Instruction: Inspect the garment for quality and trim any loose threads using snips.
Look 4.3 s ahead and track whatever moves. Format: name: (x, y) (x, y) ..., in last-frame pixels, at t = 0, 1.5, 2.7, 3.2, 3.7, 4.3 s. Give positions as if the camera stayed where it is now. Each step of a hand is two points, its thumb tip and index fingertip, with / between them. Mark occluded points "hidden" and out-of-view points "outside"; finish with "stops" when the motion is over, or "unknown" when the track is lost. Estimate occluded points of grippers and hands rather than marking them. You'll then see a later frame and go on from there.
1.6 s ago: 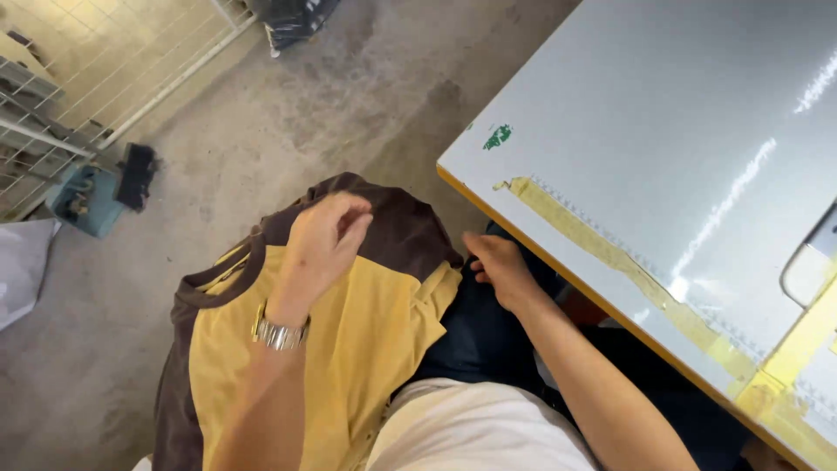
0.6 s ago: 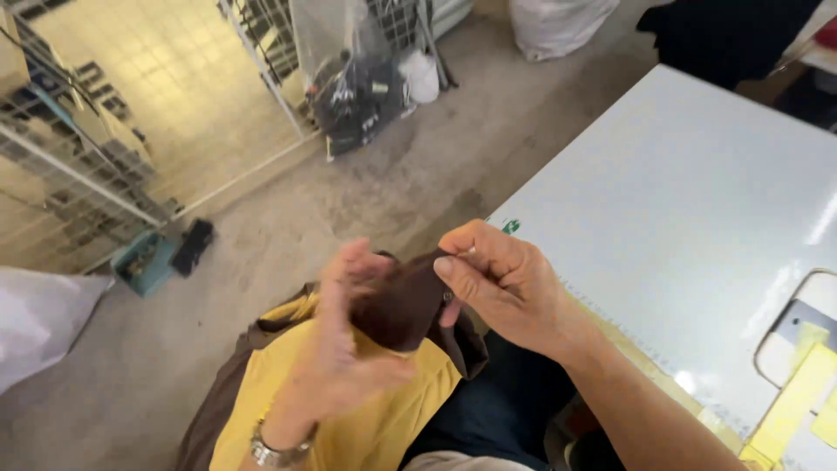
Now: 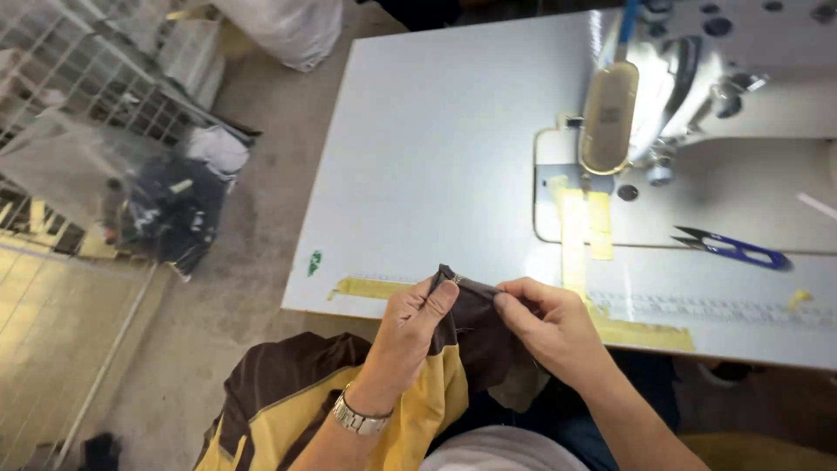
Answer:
yellow T-shirt with brown sleeves: (425, 392) (402, 376) (396, 411) (397, 418) (398, 414) (380, 409)
left hand: (452, 283)/(454, 313) (457, 287)/(461, 293) (432, 328)/(432, 342) (443, 328)/(447, 341) (431, 329)/(440, 325) (419, 333)/(426, 327)
right hand: (497, 299)/(485, 305) (483, 286)/(477, 293) (486, 340)/(491, 344) (483, 344)/(491, 341) (472, 340)/(468, 330) (446, 306)/(443, 320)

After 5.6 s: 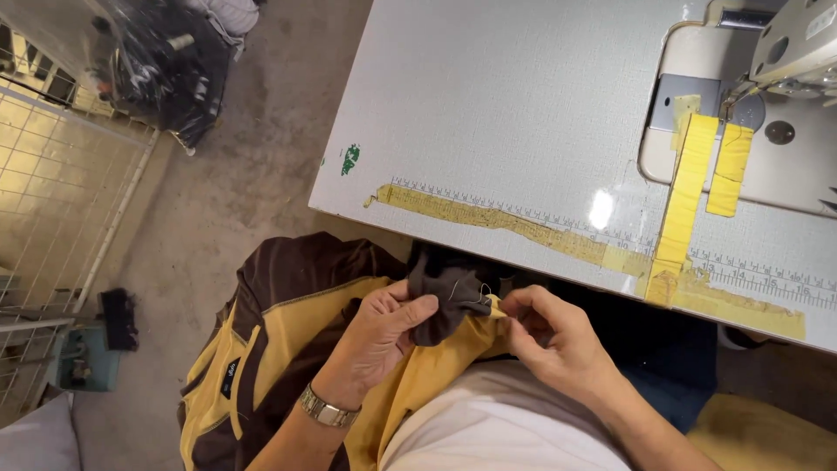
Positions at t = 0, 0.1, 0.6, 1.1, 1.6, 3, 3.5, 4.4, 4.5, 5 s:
yellow T-shirt with brown sleeves: (405, 373) (411, 375) (417, 380) (421, 389) (425, 384) (419, 361) (424, 367) (411, 389) (416, 385) (416, 371)
left hand: (431, 299)/(444, 291) (434, 299)/(451, 292) (439, 302)/(461, 279) (469, 333)/(474, 327) (458, 323)/(433, 250) (414, 276)/(413, 267) (435, 293)/(434, 281) (468, 328)/(472, 310) (470, 332)/(470, 319) (446, 302)/(456, 300)
right hand: (506, 322)/(502, 311) (496, 328)/(496, 291) (583, 303)/(571, 314) (546, 301)/(544, 312) (514, 319)/(515, 326) (531, 313)/(525, 306) (523, 331)/(515, 295) (470, 276)/(480, 314) (464, 276)/(471, 313) (487, 322)/(481, 326)

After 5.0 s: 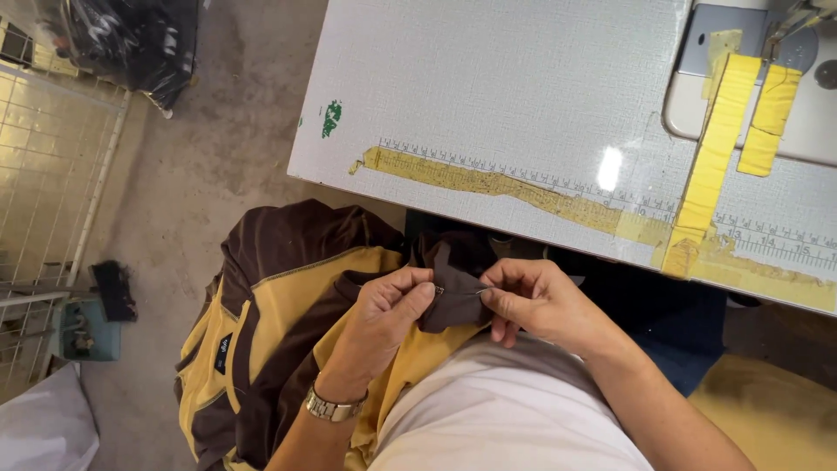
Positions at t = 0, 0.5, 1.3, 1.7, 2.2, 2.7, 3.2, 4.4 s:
yellow T-shirt with brown sleeves: (408, 353) (416, 358) (412, 360) (373, 332) (381, 311) (406, 342) (395, 345) (358, 411)
left hand: (439, 281)/(450, 277) (437, 300)/(447, 291) (439, 285)/(431, 308) (444, 297)/(451, 276) (454, 348)/(464, 313) (420, 267)/(398, 233) (379, 289)/(376, 259) (270, 185)/(290, 175)
right hand: (484, 298)/(478, 302) (487, 294)/(485, 302) (482, 306)/(479, 310) (483, 310)/(476, 302) (491, 321)/(492, 320) (514, 317)/(534, 331) (533, 311)/(516, 288) (514, 216)/(476, 207)

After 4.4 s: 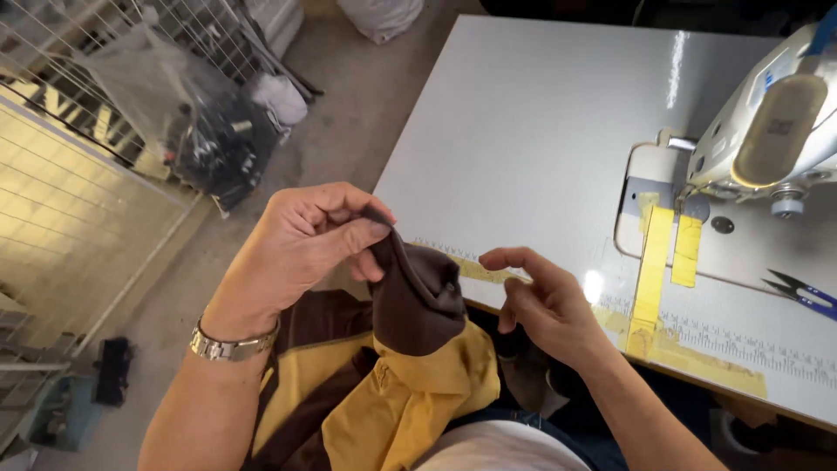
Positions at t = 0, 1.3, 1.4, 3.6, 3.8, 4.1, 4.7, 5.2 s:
yellow T-shirt with brown sleeves: (405, 373) (420, 392) (421, 392) (313, 267) (265, 284) (103, 301) outside outside
left hand: (384, 229)/(392, 227) (442, 274)/(432, 187) (448, 273)/(438, 194) (37, 284)/(63, 268) outside unknown
right hand: (510, 282)/(485, 274) (481, 266)/(461, 266) (487, 270)/(467, 265) unknown

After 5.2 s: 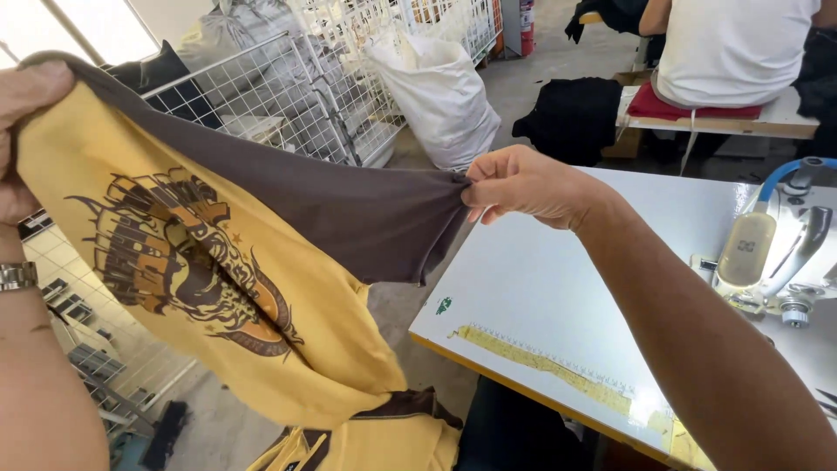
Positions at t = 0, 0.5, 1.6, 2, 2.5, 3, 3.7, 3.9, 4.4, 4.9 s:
yellow T-shirt with brown sleeves: (249, 255) (346, 260) (500, 320) (506, 318) (499, 314) (503, 325) (506, 329) stops
left hand: (75, 72)/(85, 75) (231, 56)/(244, 51) (574, 309)/(595, 316) (573, 295)/(579, 300) (547, 289)/(556, 287) (590, 319)/(589, 326) (593, 328)/(595, 330) (592, 329)/(597, 332) (594, 334)/(606, 330) (595, 322)/(595, 337)
right hand: (462, 199)/(474, 202) (550, 166)/(548, 174) (536, 360)/(536, 338) (599, 339)/(601, 311) (564, 323)/(557, 318) (605, 336)/(597, 337) (602, 347)/(599, 345) (600, 346)/(599, 346) (611, 351)/(605, 351) (603, 346)/(602, 351)

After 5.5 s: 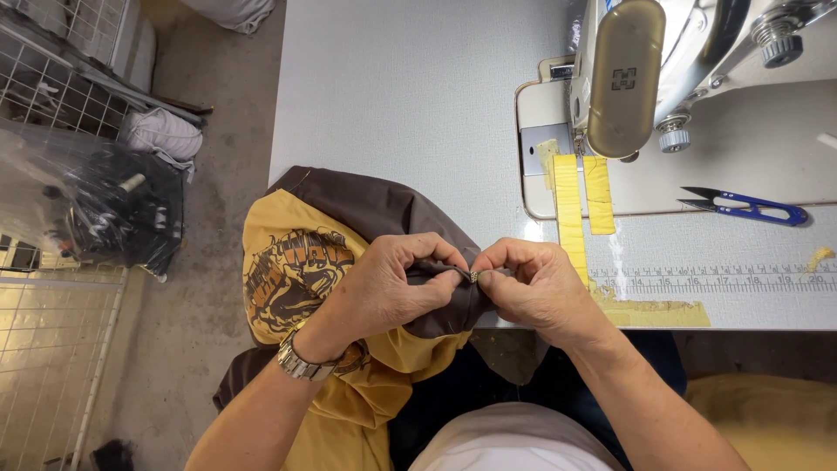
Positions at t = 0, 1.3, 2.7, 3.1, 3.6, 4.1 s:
yellow T-shirt with brown sleeves: (353, 311) (350, 311) (350, 296) (327, 303) (318, 327) (325, 321)
left hand: (456, 278)/(466, 273) (461, 286)/(470, 278) (434, 290)/(445, 299) (416, 303)/(419, 309) (413, 309)/(416, 330) (430, 299)/(435, 319)
right hand: (478, 281)/(477, 279) (485, 278)/(481, 280) (459, 305)/(457, 281) (437, 370)/(422, 351) (441, 307)/(439, 316) (447, 315)/(446, 316)

